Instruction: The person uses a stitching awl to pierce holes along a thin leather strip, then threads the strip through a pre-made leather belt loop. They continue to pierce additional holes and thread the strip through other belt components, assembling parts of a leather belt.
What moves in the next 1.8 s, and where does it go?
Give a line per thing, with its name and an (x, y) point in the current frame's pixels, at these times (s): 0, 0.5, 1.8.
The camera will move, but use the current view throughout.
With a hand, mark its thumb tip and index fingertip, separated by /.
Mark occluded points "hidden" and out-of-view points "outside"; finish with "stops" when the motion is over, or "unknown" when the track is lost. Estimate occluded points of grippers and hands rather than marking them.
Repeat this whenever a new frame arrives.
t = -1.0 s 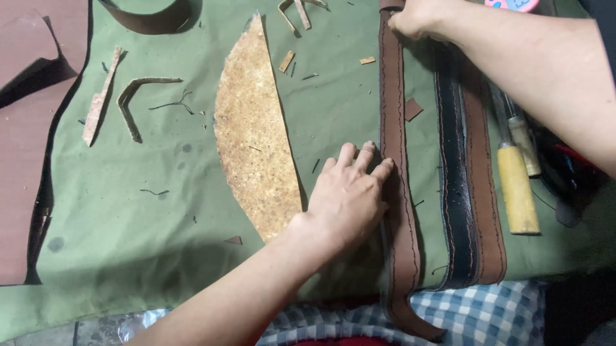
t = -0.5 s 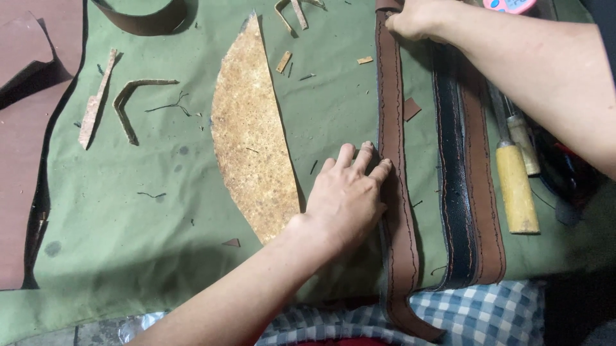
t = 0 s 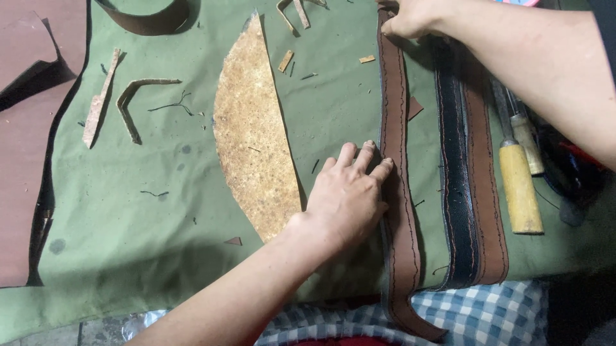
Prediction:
right hand: (387, 19)/(405, 26) (373, 43)/(403, 45) (375, 36)/(403, 29)

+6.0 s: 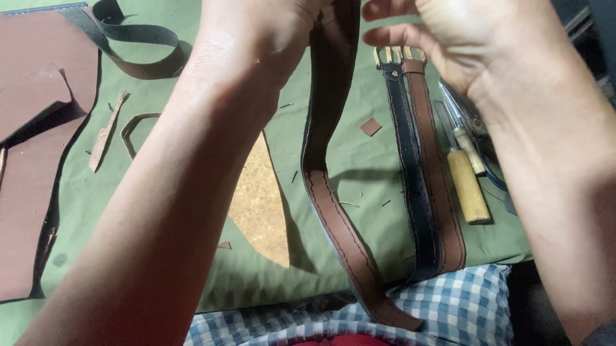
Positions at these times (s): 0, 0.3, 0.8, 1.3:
left hand: (246, 82)/(237, 81) (244, 90)/(234, 89) (244, 102)/(235, 101) (292, 1)/outside

